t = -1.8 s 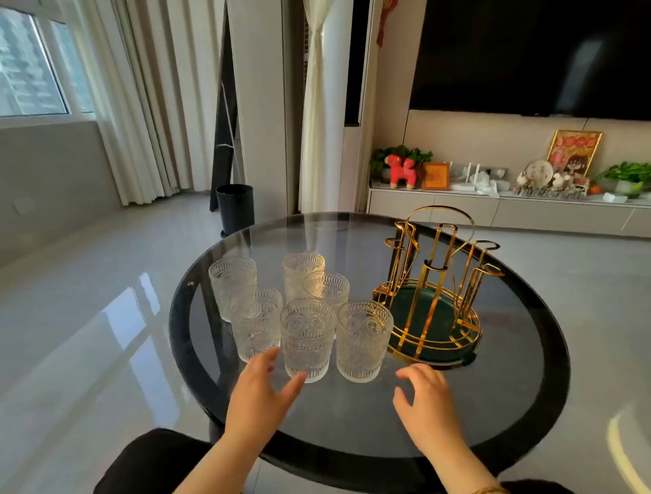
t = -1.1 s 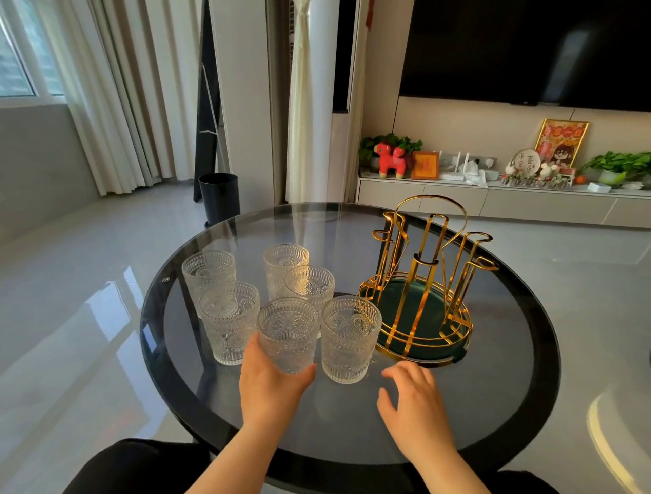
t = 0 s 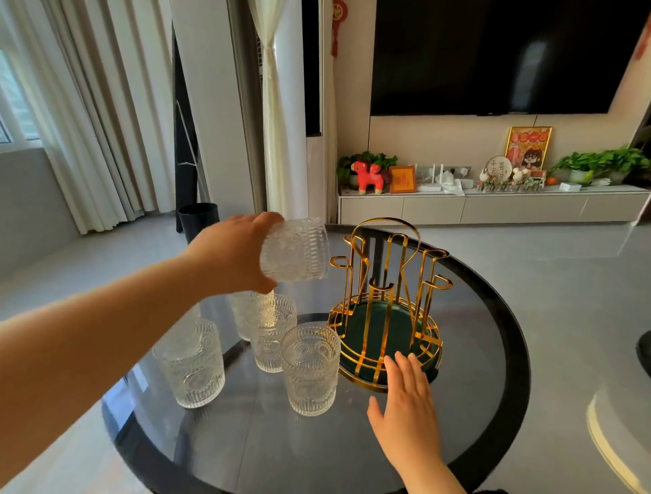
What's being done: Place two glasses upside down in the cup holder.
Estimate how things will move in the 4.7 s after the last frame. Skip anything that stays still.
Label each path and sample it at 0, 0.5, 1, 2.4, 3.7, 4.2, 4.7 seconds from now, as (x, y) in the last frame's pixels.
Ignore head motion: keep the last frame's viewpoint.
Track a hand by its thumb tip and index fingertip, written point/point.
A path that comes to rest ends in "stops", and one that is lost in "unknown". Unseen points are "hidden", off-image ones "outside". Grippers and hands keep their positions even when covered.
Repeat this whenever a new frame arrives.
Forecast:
clear ribbed glass: (295, 251) (334, 251) (338, 270) (335, 285) stops
clear ribbed glass: (311, 369) (311, 369) (311, 369) (311, 369) (302, 312) (349, 256) (365, 268)
left hand: (275, 283)/(283, 214) (308, 260)/(328, 221) (340, 275)/(354, 232) (292, 341)/(282, 323) (302, 359)/(279, 288) (320, 279)/(342, 216) (361, 281)/(372, 232)

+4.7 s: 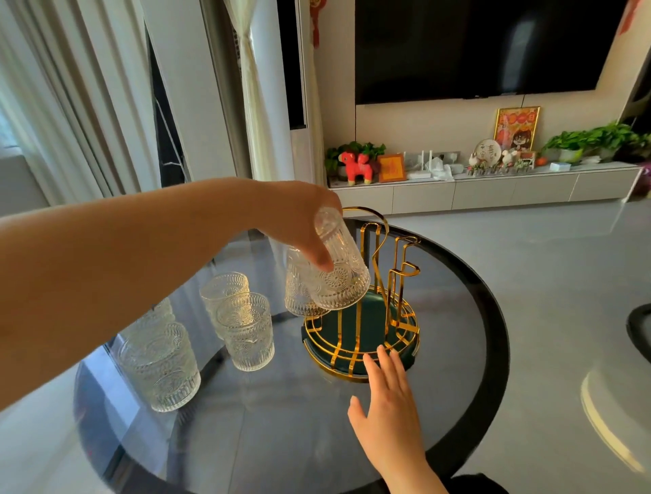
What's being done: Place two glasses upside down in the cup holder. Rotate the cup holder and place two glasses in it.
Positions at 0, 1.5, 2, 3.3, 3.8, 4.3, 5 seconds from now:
clear ribbed glass: (332, 261) (344, 304) stops
clear ribbed glass: (161, 368) (161, 368) (161, 368) (247, 257) (333, 263) (405, 268) (400, 300)
left hand: (325, 275)/(338, 224) (242, 315)/(245, 307) (162, 378)/(112, 346) (240, 310)/(231, 229) unknown
right hand: (347, 381)/(362, 338) (340, 389)/(348, 351) (257, 418)/(267, 380) (373, 389)/(389, 346) (370, 387)/(389, 340) stops

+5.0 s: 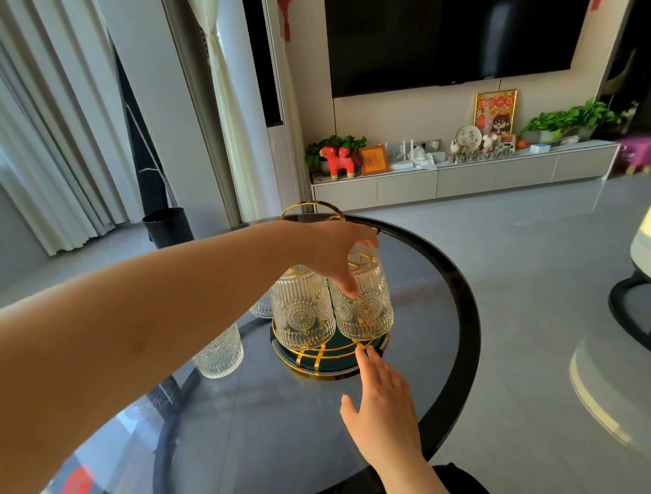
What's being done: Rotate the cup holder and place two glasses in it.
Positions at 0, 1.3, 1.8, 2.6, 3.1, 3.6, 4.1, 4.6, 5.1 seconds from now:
clear ribbed glass: (262, 297) hidden (316, 235) (360, 256) stops
clear ribbed glass: (302, 307) (300, 292) (276, 243) (316, 245) stops
clear ribbed glass: (360, 293) (352, 287) (271, 291) (273, 255) stops
clear ribbed glass: (218, 348) (218, 348) (218, 348) (218, 348) (218, 348) (218, 348) (211, 332) (193, 306) (186, 291)
left hand: (360, 293)/(377, 242) (338, 195)/(306, 214) (317, 214)/(313, 226) (307, 220)/(317, 218) (252, 220)/(270, 207) (222, 363)/(178, 327) (236, 352)/(187, 325) (200, 345)/(170, 297) (152, 318)/(179, 250)
right hand: (338, 384)/(355, 335) (345, 376)/(357, 340) (350, 372)/(364, 334) (322, 434)/(330, 372) (323, 390)/(327, 342) (317, 399)/(319, 348) stops

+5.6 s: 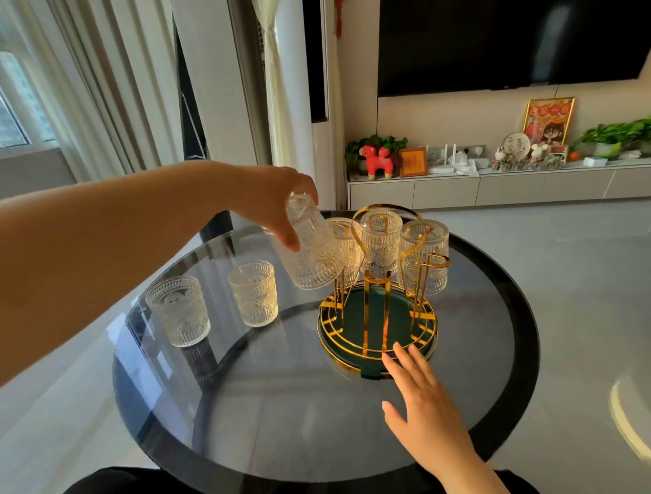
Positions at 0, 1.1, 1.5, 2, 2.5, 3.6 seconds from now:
clear ribbed glass: (306, 244) (326, 285) stops
clear ribbed glass: (179, 311) (179, 311) (179, 311) (179, 311) (171, 306) (201, 266)
left hand: (302, 248)/(322, 202) (331, 283)/(348, 239) (312, 274)/(314, 236) (198, 323)/(182, 309) (211, 316)/(149, 299) (210, 315)/(182, 239)
right hand: (374, 390)/(378, 340) (375, 388)/(380, 341) (374, 405)/(376, 361) (285, 393)/(291, 358) (285, 393)/(289, 358) (336, 432)/(337, 386)

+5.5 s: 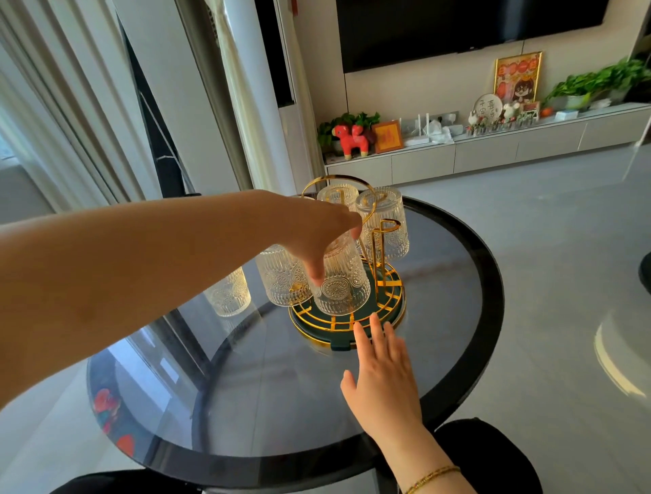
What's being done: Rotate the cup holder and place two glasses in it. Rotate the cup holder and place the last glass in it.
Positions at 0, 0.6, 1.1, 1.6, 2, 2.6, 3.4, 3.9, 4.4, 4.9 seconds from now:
clear ribbed glass: (226, 288) (226, 288) (226, 288) (226, 288) (225, 278) (204, 313) (250, 200) (324, 213) (388, 223) (395, 248)

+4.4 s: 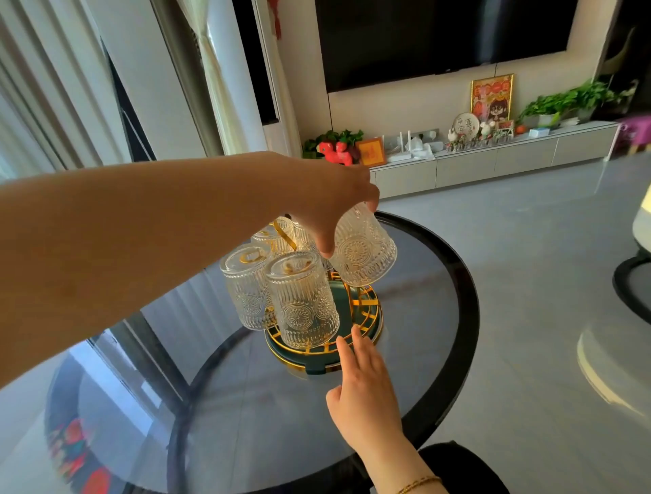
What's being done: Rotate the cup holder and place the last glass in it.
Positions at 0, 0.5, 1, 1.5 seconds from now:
clear ribbed glass: (358, 244) (367, 268) (363, 282) (359, 278)
left hand: (335, 259)/(373, 201) (352, 278)/(389, 231) (354, 287)/(379, 248) (348, 272)/(355, 248)

